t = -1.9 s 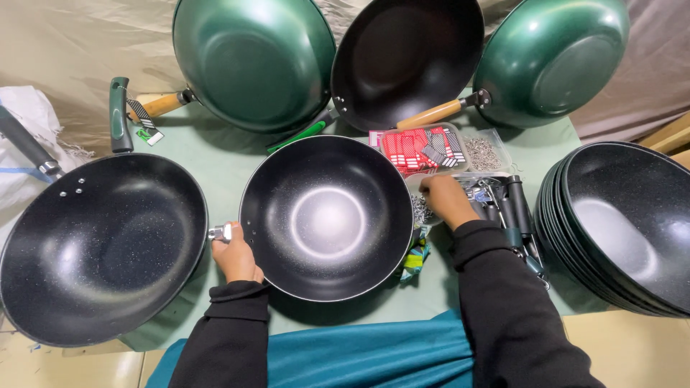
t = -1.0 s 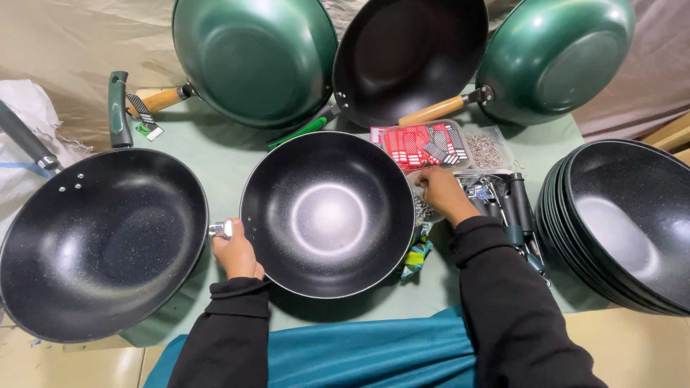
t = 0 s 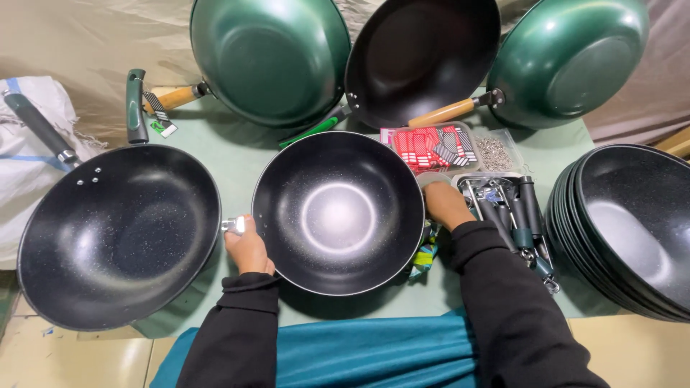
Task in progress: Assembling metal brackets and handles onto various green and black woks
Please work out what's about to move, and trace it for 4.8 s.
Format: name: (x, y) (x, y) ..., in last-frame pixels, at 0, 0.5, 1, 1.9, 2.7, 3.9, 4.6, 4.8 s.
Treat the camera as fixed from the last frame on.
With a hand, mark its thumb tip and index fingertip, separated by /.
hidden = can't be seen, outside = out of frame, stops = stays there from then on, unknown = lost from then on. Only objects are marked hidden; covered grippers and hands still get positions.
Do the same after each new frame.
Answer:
small silver screw: hidden hidden (336, 206) hidden (266, 209) (265, 209) (255, 214) (254, 215)
left hand: (248, 214)/(241, 219) (245, 216)/(242, 218) (243, 218)/(252, 218) (232, 218)/(246, 227) (248, 222)/(250, 221) (241, 219)/(245, 218) stops
right hand: (428, 199)/(430, 200) (447, 171)/(447, 171) (318, 201)/(315, 196) (239, 242)/(237, 239) (271, 208)/(266, 202) (266, 213)/(263, 205) (257, 217)/(257, 212) (257, 217)/(255, 212)

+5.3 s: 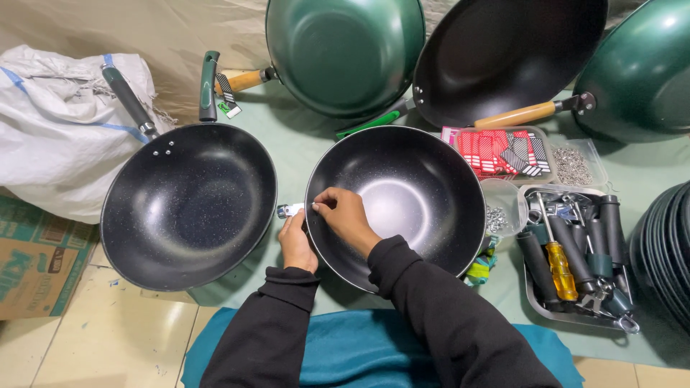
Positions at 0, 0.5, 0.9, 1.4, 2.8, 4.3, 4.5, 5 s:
left hand: (299, 209)/(305, 216) (300, 210)/(304, 215) (302, 223)/(302, 222) (302, 221)/(307, 213) (304, 220)/(299, 213) (309, 217)/(306, 197) stops
right hand: (316, 208)/(317, 203) (316, 207)/(317, 205) (317, 209)/(317, 205) (305, 221)/(316, 202) (306, 218)/(319, 204) stops

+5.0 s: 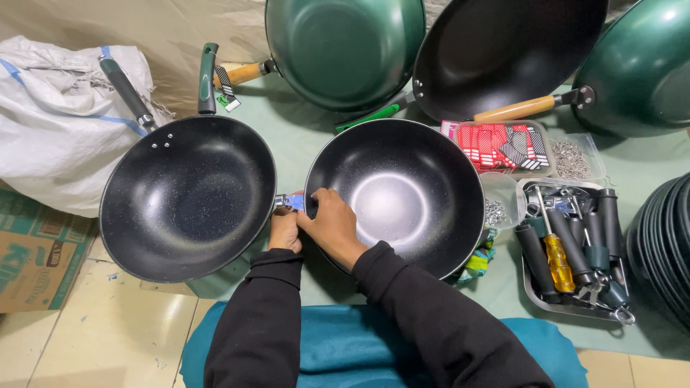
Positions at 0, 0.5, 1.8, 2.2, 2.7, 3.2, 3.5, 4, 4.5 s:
right hand: (301, 212)/(316, 200) (301, 211)/(316, 199) (319, 200)/(319, 198) stops

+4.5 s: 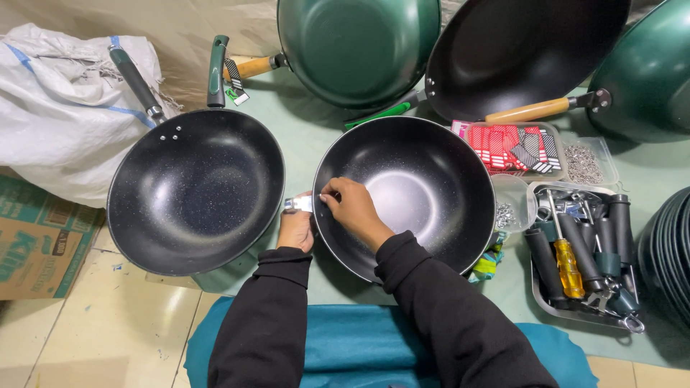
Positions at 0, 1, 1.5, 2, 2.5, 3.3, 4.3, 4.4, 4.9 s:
metal handle bracket: (299, 204) (299, 203) (298, 204) (298, 204) (301, 203) (294, 219) (497, 159) (511, 163) (511, 178)
left hand: (318, 200)/(312, 192) (320, 204)/(311, 190) (319, 200)/(310, 190) (319, 200)/(313, 192) (318, 203)/(314, 194) (317, 212)/(305, 201) (477, 150)/(476, 143) (488, 153)/(490, 148) (492, 164)/(494, 161)
right hand: (325, 197)/(325, 195) (325, 197)/(326, 195) (326, 198)/(326, 195) (325, 196)/(325, 194) (310, 211)/(324, 196) (322, 254)/(318, 201) (470, 206)/(472, 163) (483, 210)/(484, 170) (496, 188)/(492, 188)

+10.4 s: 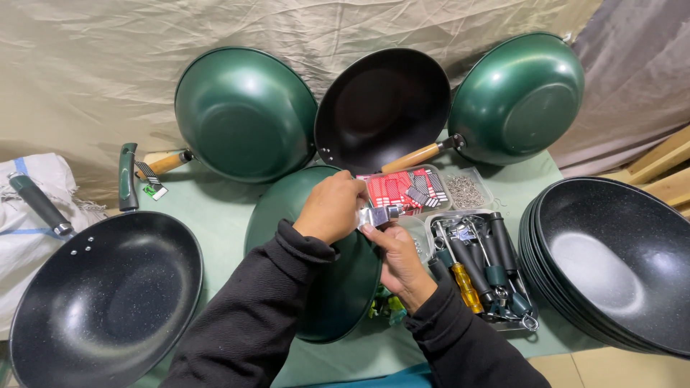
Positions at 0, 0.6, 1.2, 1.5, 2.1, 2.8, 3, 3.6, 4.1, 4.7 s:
green wok with black interior, no handle: (315, 254) (315, 255) (315, 255) (315, 255) (314, 255) (313, 257) (314, 256) (313, 256) (304, 257) (293, 259)
metal handle bracket: (376, 217) (376, 216) (377, 217) (377, 216) (376, 217) (375, 217) (376, 216) (376, 218) (361, 213) (248, 281)
left hand: (361, 203)/(358, 203) (360, 204)/(360, 204) (361, 205)/(359, 203) (363, 208)/(359, 204) (360, 206)/(358, 205) (362, 204)/(361, 205) (361, 204)/(363, 204) (363, 200)/(362, 201) (346, 214)/(353, 209) (254, 295)/(247, 278)
right hand: (368, 226)/(366, 227) (368, 228)/(367, 225) (367, 225)/(367, 228) (367, 226)/(367, 226) (367, 227)/(366, 225) (367, 225)/(366, 231) (369, 223)/(368, 227) (371, 237)/(383, 236) (349, 247)/(352, 218) (271, 322)/(244, 283)

